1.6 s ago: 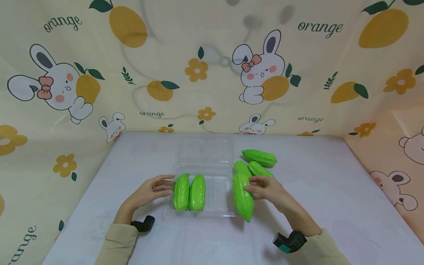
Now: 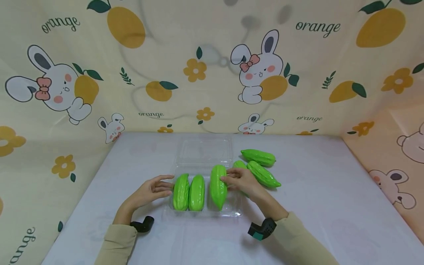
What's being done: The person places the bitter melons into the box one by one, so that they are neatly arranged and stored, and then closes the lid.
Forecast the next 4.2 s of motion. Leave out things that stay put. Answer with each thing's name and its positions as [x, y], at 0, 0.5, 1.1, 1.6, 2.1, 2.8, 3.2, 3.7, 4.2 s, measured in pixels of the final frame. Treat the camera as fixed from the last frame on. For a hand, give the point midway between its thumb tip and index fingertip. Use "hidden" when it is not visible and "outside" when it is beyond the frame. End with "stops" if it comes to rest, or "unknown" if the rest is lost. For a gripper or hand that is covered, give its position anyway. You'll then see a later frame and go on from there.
right hand: [227, 175] [222, 177] [222, 179] [222, 182] [222, 184] [228, 180] [234, 176] [247, 168] [258, 162]

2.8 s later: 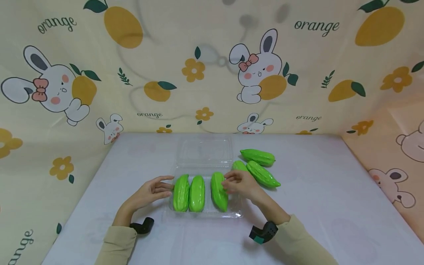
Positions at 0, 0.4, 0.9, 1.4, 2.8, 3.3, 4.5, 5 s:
right hand: [227, 181] [233, 176] [246, 168] [257, 162] [269, 152] [271, 157] [276, 151] [276, 152]

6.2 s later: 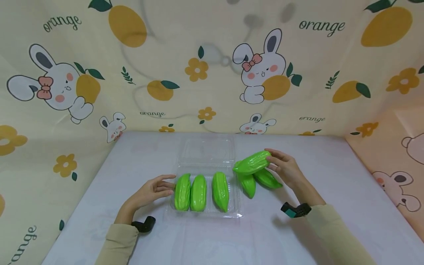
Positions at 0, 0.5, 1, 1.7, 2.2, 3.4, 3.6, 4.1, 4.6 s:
green bitter melon: [252, 163] [247, 165] [241, 168] [235, 174] [232, 178] [229, 187] [228, 187] [229, 188] [229, 192]
right hand: [269, 152] [263, 152] [256, 155] [246, 156] [241, 159] [235, 169] [234, 171] stops

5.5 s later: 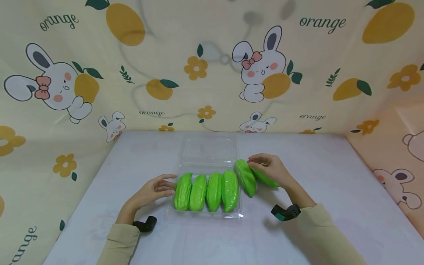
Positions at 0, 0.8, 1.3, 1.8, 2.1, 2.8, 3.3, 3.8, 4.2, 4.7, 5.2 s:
green bitter melon: [264, 175] [264, 175] [264, 175] [266, 173] [266, 173] [266, 173] [265, 172] [261, 172] [256, 172] [249, 175] [240, 176]
right hand: [253, 162] [269, 161] [271, 166] [270, 170] [269, 171] [270, 170] [270, 169] [267, 168] [263, 169] [256, 171] [247, 172]

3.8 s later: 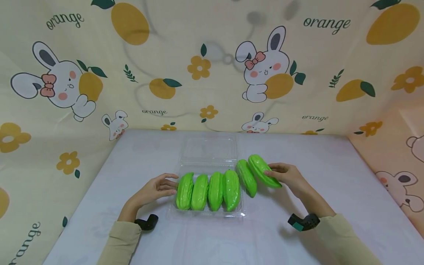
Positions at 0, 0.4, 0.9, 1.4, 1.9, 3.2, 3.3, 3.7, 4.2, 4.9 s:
green bitter melon: [264, 172] [258, 172] [251, 174] [242, 176] [232, 178] [209, 182] [206, 184] [200, 185] [195, 186] [193, 185]
right hand: [269, 169] [265, 169] [258, 171] [249, 172] [239, 174] [216, 180] [215, 180] [209, 181] [200, 183] [201, 180]

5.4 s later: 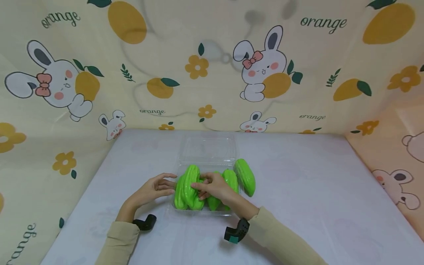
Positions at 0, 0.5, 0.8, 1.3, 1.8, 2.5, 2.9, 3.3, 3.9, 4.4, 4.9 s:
right hand: [199, 180] [203, 182] [208, 184] [220, 183] [235, 177] [250, 170] [255, 168] [257, 169] [258, 171] [256, 176] [254, 177]

